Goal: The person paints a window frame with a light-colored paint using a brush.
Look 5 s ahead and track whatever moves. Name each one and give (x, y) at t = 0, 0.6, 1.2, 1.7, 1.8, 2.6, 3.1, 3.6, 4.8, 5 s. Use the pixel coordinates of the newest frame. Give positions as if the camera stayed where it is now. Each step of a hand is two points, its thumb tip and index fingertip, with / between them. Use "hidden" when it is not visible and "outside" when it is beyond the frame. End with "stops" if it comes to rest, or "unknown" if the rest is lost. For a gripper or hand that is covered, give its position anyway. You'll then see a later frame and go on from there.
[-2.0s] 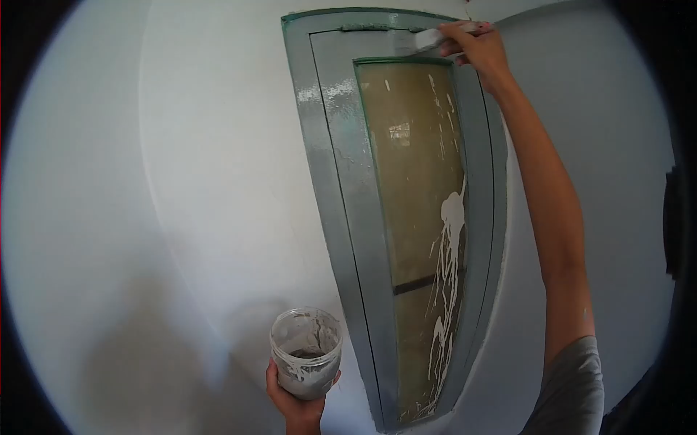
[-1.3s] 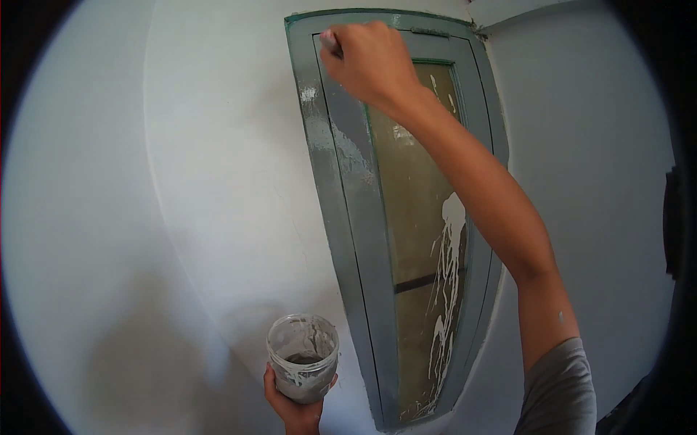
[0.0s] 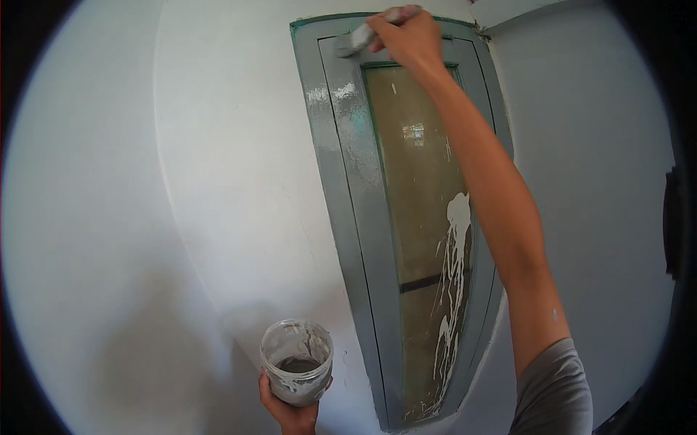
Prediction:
paintbrush with red-tipped handle: (376, 27) (378, 23) (491, 11) outside outside outside outside outside outside outside
right hand: (376, 16)/(377, 24) (367, 21)/(369, 24) (452, 5)/(456, 13) (398, 0)/(410, 4) (351, 10)/(362, 12) outside outside outside outside outside

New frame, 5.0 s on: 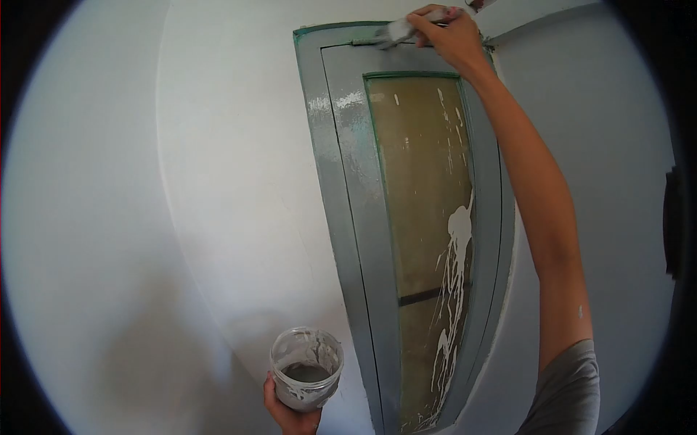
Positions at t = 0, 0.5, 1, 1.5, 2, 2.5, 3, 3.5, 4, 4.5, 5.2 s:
paintbrush with red-tipped handle: (416, 25) (389, 11) (453, 14) (372, 2) (474, 19) (480, 17) (382, 19) (368, 21) (399, 17) (491, 19) (484, 23)
right hand: (414, 16)/(416, 22) outside/(391, 5) (459, 4)/(460, 14) outside (468, 9)/(472, 20) (474, 15)/(482, 21) (378, 4)/(391, 10) (372, 7)/(379, 17) (401, 1)/(412, 8) (489, 11)/(496, 21) (482, 3)/(490, 5)

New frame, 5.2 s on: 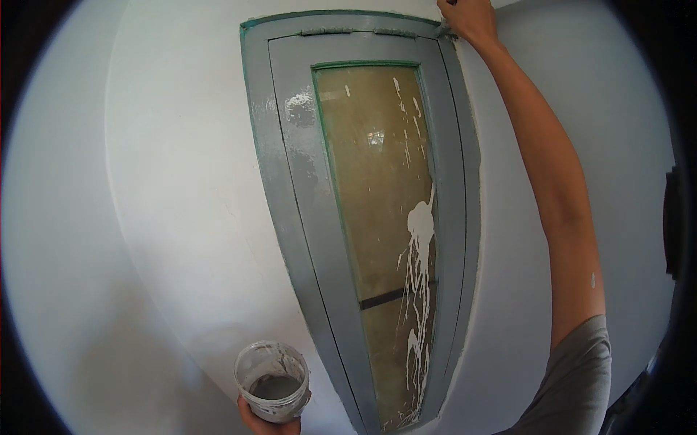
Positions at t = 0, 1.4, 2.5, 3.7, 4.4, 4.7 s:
clear plastic jar of gray paint: (272, 382) (261, 380) (285, 378) stops
paintbrush with red-tipped handle: (446, 18) (391, 69) (385, 186) (349, 68) (365, 143) (374, 193)
left hand: (241, 393)/(255, 375) (229, 382)/(252, 366) (251, 382)/(274, 364) stops
right hand: outside/(454, 2) (390, 66)/(388, 68) (378, 181)/(373, 181) (339, 59)/(333, 60) (358, 135)/(352, 137) (369, 187)/(362, 184)

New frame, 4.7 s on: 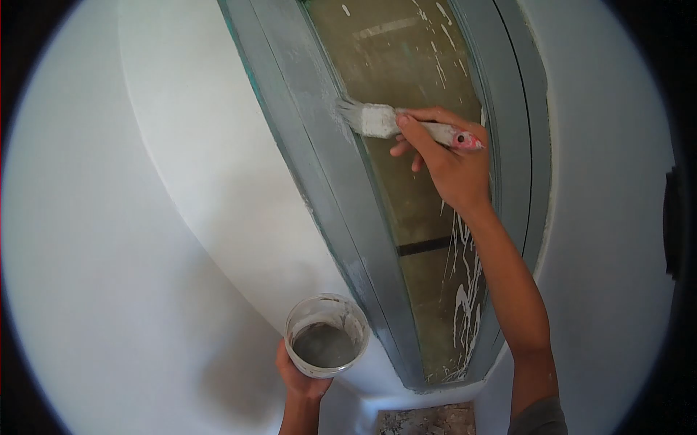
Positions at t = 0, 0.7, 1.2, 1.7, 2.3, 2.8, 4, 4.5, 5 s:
clear plastic jar of gray paint: (326, 336) (308, 331) (300, 337) (330, 374) (358, 386) (355, 389) (341, 347) (326, 351) (331, 354)
paintbrush with red-tipped handle: (409, 126) (428, 257) (437, 318) (457, 354) (393, 411) (386, 413) (412, 356) (398, 348) (413, 348)
left hand: (289, 333)/(318, 318) (290, 333)/(314, 317) (279, 334)/(318, 318) (286, 353)/(315, 338) (315, 369)/(333, 345) (312, 373)/(333, 347) (309, 343)/(334, 329) (294, 352)/(324, 332) (300, 354)/(332, 337)
right hand: (403, 120)/(396, 118) (425, 260)/(423, 252) (435, 323)/(434, 314) (457, 354)/(457, 350) (382, 407)/(389, 402) (377, 407)/(377, 401) (412, 360)/(414, 338) (398, 351)/(393, 337) (420, 353)/(413, 337)

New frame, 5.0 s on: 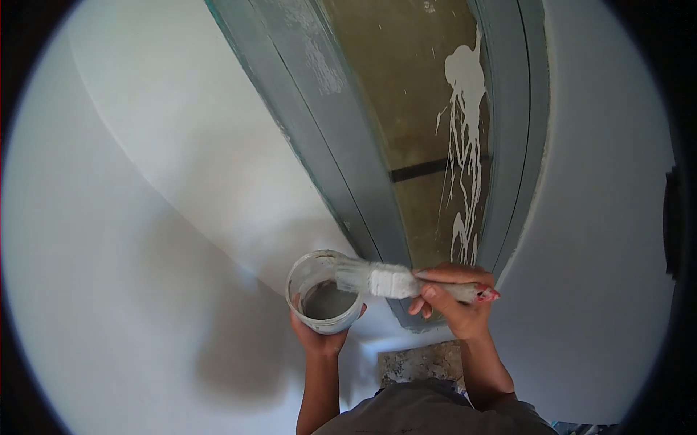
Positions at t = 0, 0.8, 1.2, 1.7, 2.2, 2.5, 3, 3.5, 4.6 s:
clear plastic jar of gray paint: (326, 293) (306, 298) (308, 297) (309, 297) (312, 295) (307, 298) (308, 300) stops
paintbrush with red-tipped handle: (417, 284) (436, 131) (447, 195) (440, 150) (444, 210) (442, 161) (438, 272) (430, 214) (435, 264)
left hand: (293, 296)/(325, 273) (280, 305)/(305, 280) (283, 304)/(307, 279) (284, 304)/(308, 277) (288, 300)/(312, 274) (285, 301)/(307, 276) (286, 301)/(312, 277) (283, 303)/(306, 280) (283, 303)/(306, 280)
right hand: (425, 289)/(417, 271) (444, 139)/(439, 120) (448, 203)/(443, 185) (440, 161)/(435, 139) (439, 213)/(432, 201) (436, 169)/(434, 152) (435, 274)/(432, 267) (427, 222)/(427, 206) (430, 269)/(428, 258)

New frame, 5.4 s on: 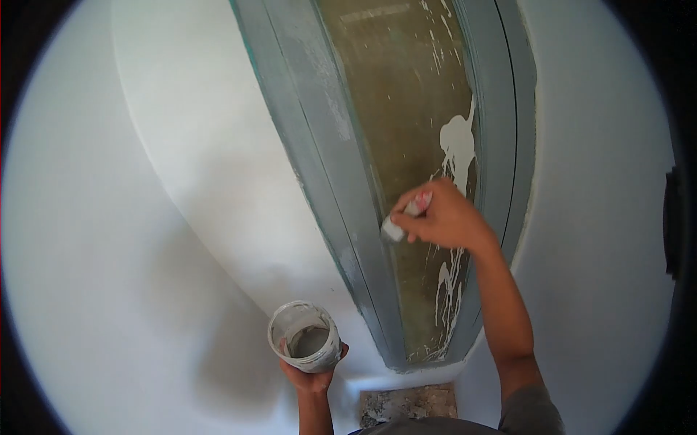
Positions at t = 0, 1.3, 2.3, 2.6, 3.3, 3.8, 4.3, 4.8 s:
clear plastic jar of gray paint: (305, 338) (290, 340) (360, 332) (369, 341) (349, 338) (363, 332) (372, 336) (375, 324)
paintbrush with red-tipped handle: (405, 215) outside (399, 341) (387, 352) (370, 343) (385, 335) (398, 344) (395, 341)
left hand: (279, 340)/(308, 320) (265, 342)/(291, 326) (330, 321)/(345, 315) (334, 322)/(352, 316) (323, 315)/(343, 302) (334, 311)/(352, 298) (341, 316)/(360, 307) (342, 308)/(358, 301)
right hand: (399, 219)/(398, 222) outside (406, 353)/(410, 334) (385, 364)/(395, 346) (363, 342)/(368, 334) (379, 335)/(385, 325) (390, 348)/(399, 341) (396, 343)/(407, 322)

